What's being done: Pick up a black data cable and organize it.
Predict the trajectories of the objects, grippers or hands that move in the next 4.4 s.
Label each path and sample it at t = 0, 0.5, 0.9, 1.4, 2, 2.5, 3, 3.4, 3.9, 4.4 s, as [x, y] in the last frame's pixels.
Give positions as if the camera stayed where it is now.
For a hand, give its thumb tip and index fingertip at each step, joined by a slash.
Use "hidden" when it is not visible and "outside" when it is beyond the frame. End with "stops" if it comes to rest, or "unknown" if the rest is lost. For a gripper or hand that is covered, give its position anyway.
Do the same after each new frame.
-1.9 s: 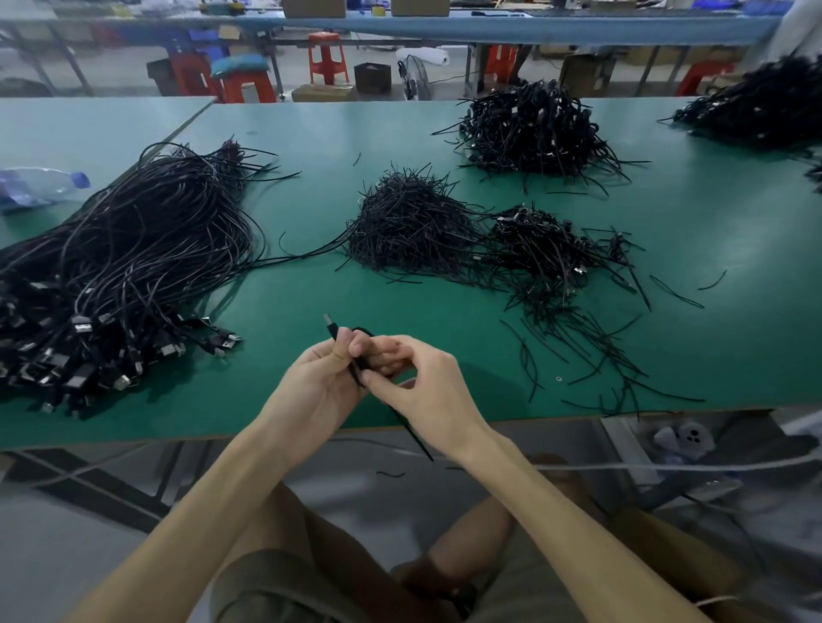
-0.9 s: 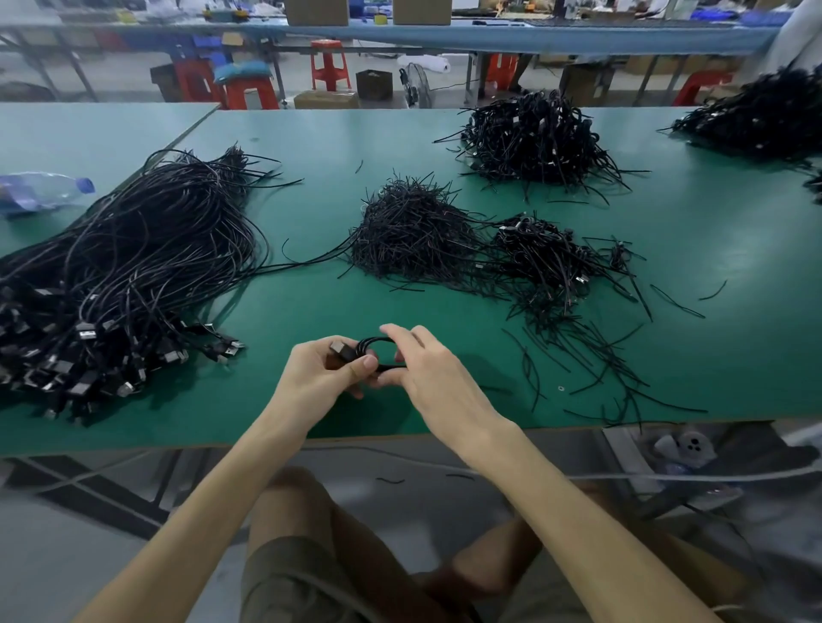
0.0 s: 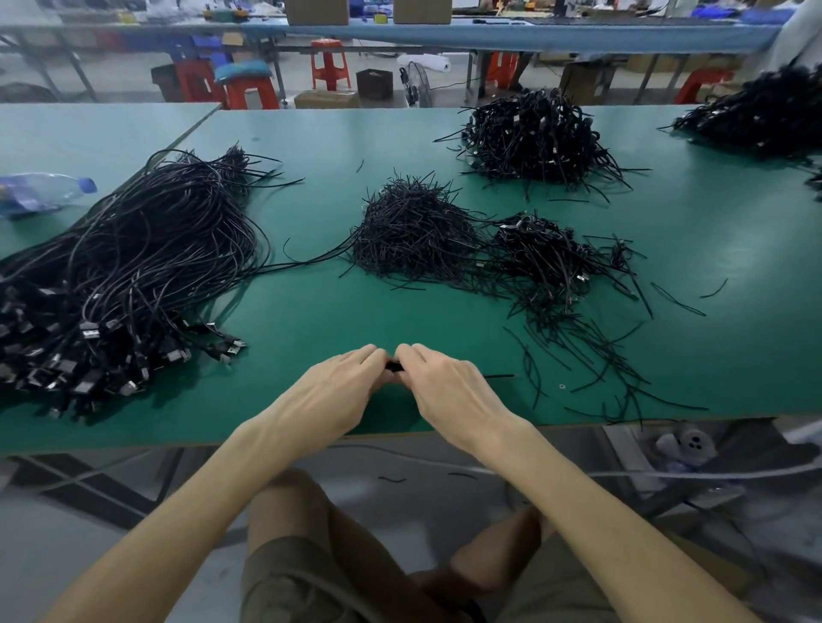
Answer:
black USB data cable: [392, 366] [376, 328] [388, 332] [379, 323] [392, 327] [365, 318] [372, 319] [389, 339] [380, 341] [376, 340]
left hand: [379, 370]/[374, 378] [367, 335]/[348, 360] [375, 338]/[359, 363] [368, 328]/[355, 353] [377, 328]/[377, 365] [351, 313]/[355, 354] [360, 314]/[357, 358] [377, 332]/[370, 371] [369, 328]/[384, 358] [364, 324]/[356, 371]
right hand: [399, 367]/[405, 372] [492, 328]/[516, 317] [514, 323]/[520, 326] [395, 324]/[422, 321] [373, 326]/[407, 341] [383, 338]/[387, 341] [370, 336]/[384, 317] [361, 349]/[365, 321] [359, 362]/[373, 338] [377, 359]/[377, 356]

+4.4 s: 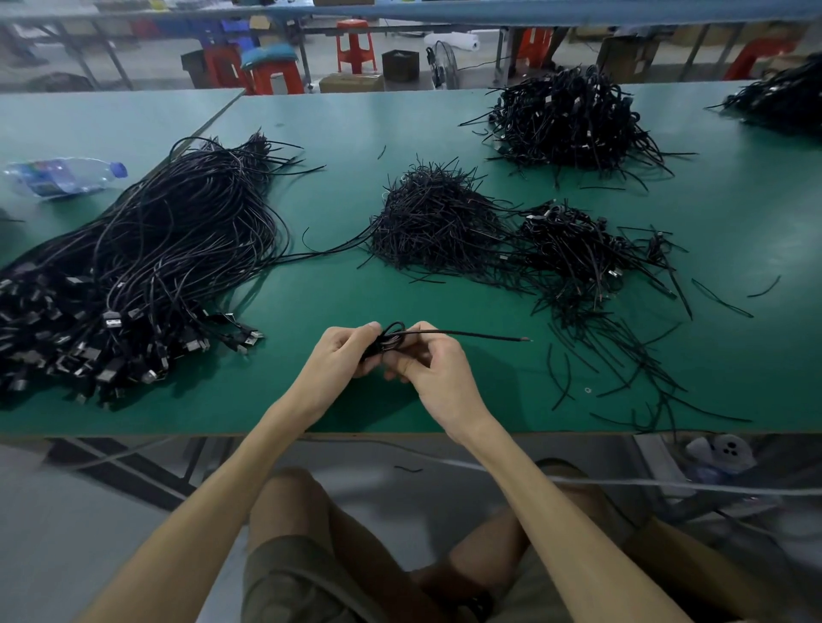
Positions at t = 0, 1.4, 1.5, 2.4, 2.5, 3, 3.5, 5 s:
black USB data cable: [389, 338] [395, 346] [390, 344] [393, 345] [401, 337] [400, 329] [386, 345] [376, 355]
left hand: [377, 321]/[368, 370] [362, 361]/[401, 328] [378, 356]/[406, 329] [390, 310]/[389, 301] [380, 328]/[405, 310] [391, 317]/[372, 336] [352, 346]/[404, 326] [391, 331]/[360, 370]
right hand: [390, 357]/[390, 355] [401, 352]/[396, 347] [398, 350]/[396, 349] [403, 342]/[405, 349] [404, 339]/[406, 348] [400, 341]/[403, 348] [396, 343]/[400, 350] [392, 354]/[399, 366]

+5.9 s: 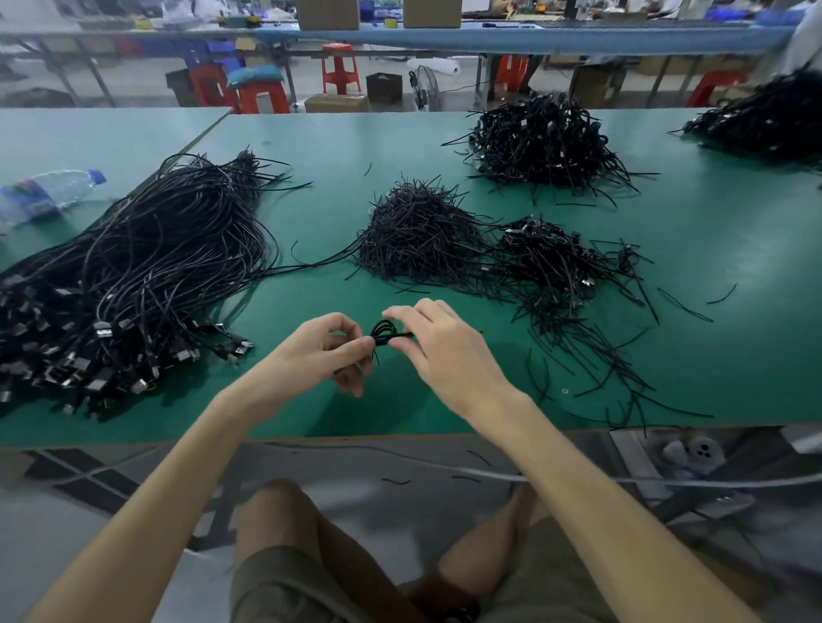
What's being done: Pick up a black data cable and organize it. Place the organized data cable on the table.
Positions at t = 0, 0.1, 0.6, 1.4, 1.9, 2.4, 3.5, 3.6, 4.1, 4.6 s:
black USB data cable: [383, 333] [389, 319] [556, 240] hidden hidden hidden hidden hidden hidden hidden
black USB data cable: hidden hidden hidden [247, 323] [328, 323] [410, 315] [398, 361] [393, 360] [372, 361] [359, 370]
left hand: [369, 339]/[359, 346] [360, 322]/[367, 331] [234, 364]/[245, 340] [229, 332]/[244, 329] [404, 335]/[412, 345] [411, 329]/[429, 344] [404, 378]/[424, 377] [393, 384]/[413, 364] [383, 359]/[420, 347] [313, 298]/[326, 327]
right hand: [392, 334]/[388, 308] [409, 317]/[410, 297] [554, 249]/[568, 234] [479, 312]/[476, 290] [373, 354]/[362, 323] [389, 351]/[371, 355] [415, 336]/[426, 397] [407, 336]/[418, 396] [382, 349]/[394, 402] [374, 384]/[394, 426]

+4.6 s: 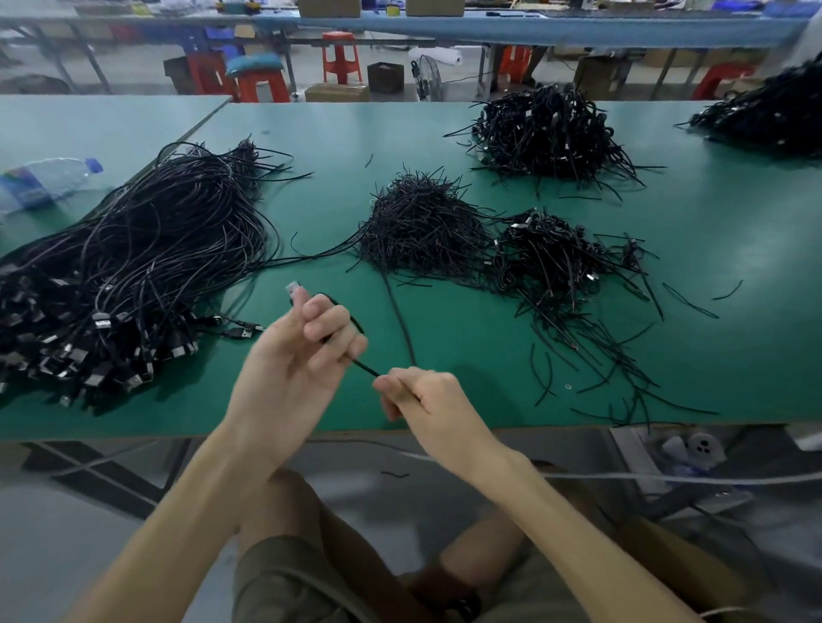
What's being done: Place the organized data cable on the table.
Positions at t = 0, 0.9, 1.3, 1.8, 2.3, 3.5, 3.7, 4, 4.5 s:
black USB data cable: [360, 362] [371, 352] [360, 333] [349, 340] [375, 354] [391, 370] [394, 372] [398, 365] [410, 349]
left hand: [313, 288]/[326, 318] [377, 357]/[378, 400] [370, 336]/[391, 345] [327, 314]/[336, 329] [375, 330]/[388, 361] [386, 355]/[366, 388] [387, 355]/[375, 396] [405, 379]/[400, 354] [371, 352]/[394, 349]
right hand: [375, 377]/[394, 419] [377, 355]/[406, 383] [374, 306]/[393, 352] [358, 356]/[380, 389] [382, 376]/[369, 345] [412, 389]/[394, 369] [413, 381]/[403, 376] [433, 369]/[416, 373] [419, 352]/[417, 374]

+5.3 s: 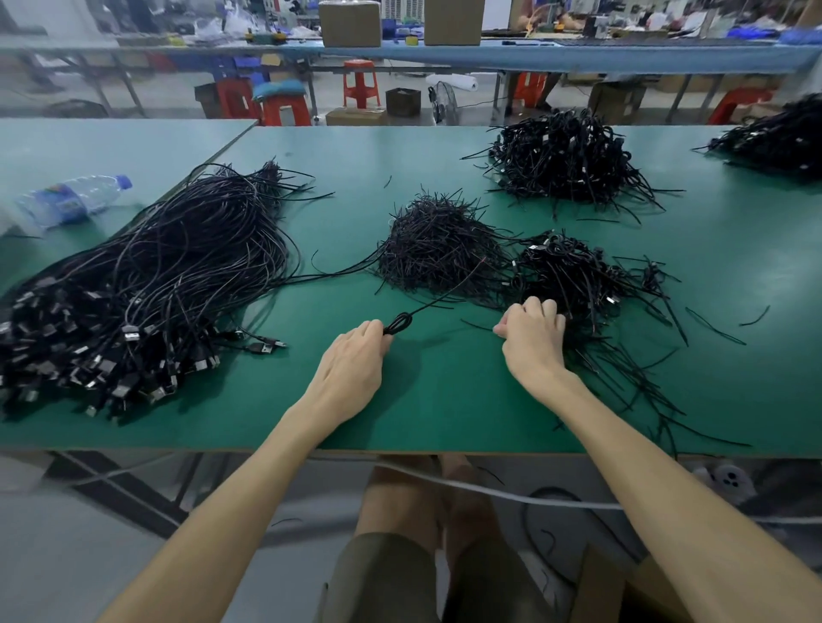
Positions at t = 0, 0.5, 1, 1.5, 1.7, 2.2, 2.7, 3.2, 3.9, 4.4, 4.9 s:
black USB data cable: [397, 324] [414, 323] [424, 324] [430, 344] [427, 342] [431, 346] [432, 335] [414, 360] [441, 334] [429, 349] [435, 335]
black twist tie: hidden [416, 333] [400, 317] hidden hidden hidden hidden hidden hidden hidden hidden
left hand: [383, 334]/[372, 354] [401, 335]/[391, 355] [410, 326]/[400, 351] [421, 338]/[428, 361] [418, 334]/[424, 362] [418, 335]/[406, 372] [418, 338]/[423, 334] [393, 361]/[434, 329] [434, 331]/[412, 328] [405, 353]/[442, 336] [424, 336]/[414, 344]
right hand: [506, 324]/[505, 324] [421, 332]/[429, 334] [411, 342]/[434, 319] [408, 369]/[407, 332] [406, 367]/[411, 332] [427, 361]/[423, 359] [431, 350]/[434, 355] [427, 356]/[425, 357] [426, 352]/[426, 360] [432, 351]/[433, 356] [432, 352]/[432, 357]

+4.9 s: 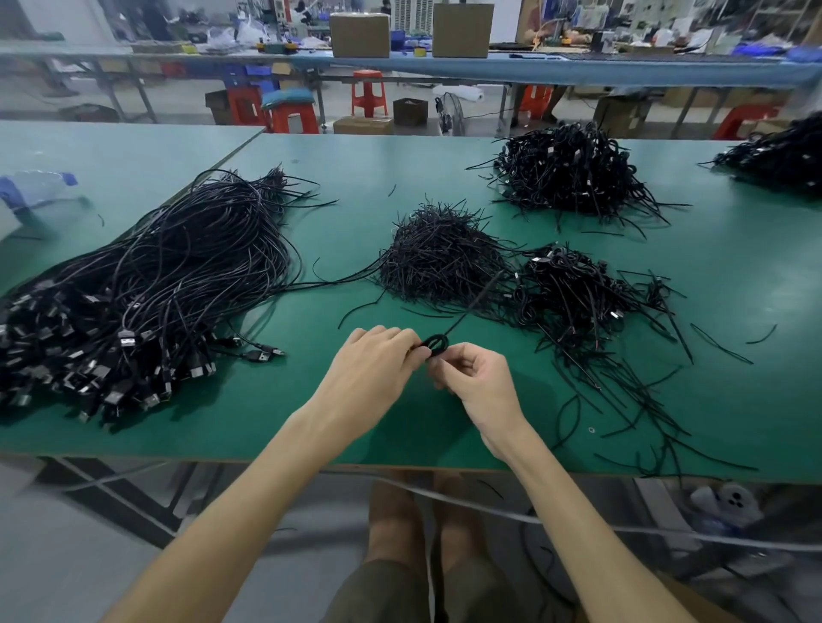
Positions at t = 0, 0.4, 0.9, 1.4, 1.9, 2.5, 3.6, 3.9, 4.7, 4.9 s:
black USB data cable: [434, 344] [431, 339] [418, 366] [436, 347] [474, 315] [487, 304] [548, 250] hidden hidden hidden
black USB data cable: hidden hidden hidden hidden hidden hidden [268, 348] [305, 353] [455, 299] [423, 307]
left hand: [423, 345]/[413, 353] [420, 335]/[419, 334] [395, 342]/[417, 344] [428, 344]/[437, 342] [468, 307]/[451, 315] [457, 353]/[463, 340] [263, 350]/[253, 334] [310, 362]/[296, 354] [469, 304]/[493, 326] [446, 304]/[473, 359]
right hand: [431, 361]/[430, 366] [428, 359]/[427, 362] [432, 375]/[432, 375] [439, 350]/[443, 362] [460, 345]/[457, 352] [472, 315]/[472, 321] [544, 288]/[547, 250] [496, 308]/[492, 275] [435, 372]/[423, 403] [438, 374]/[440, 398]

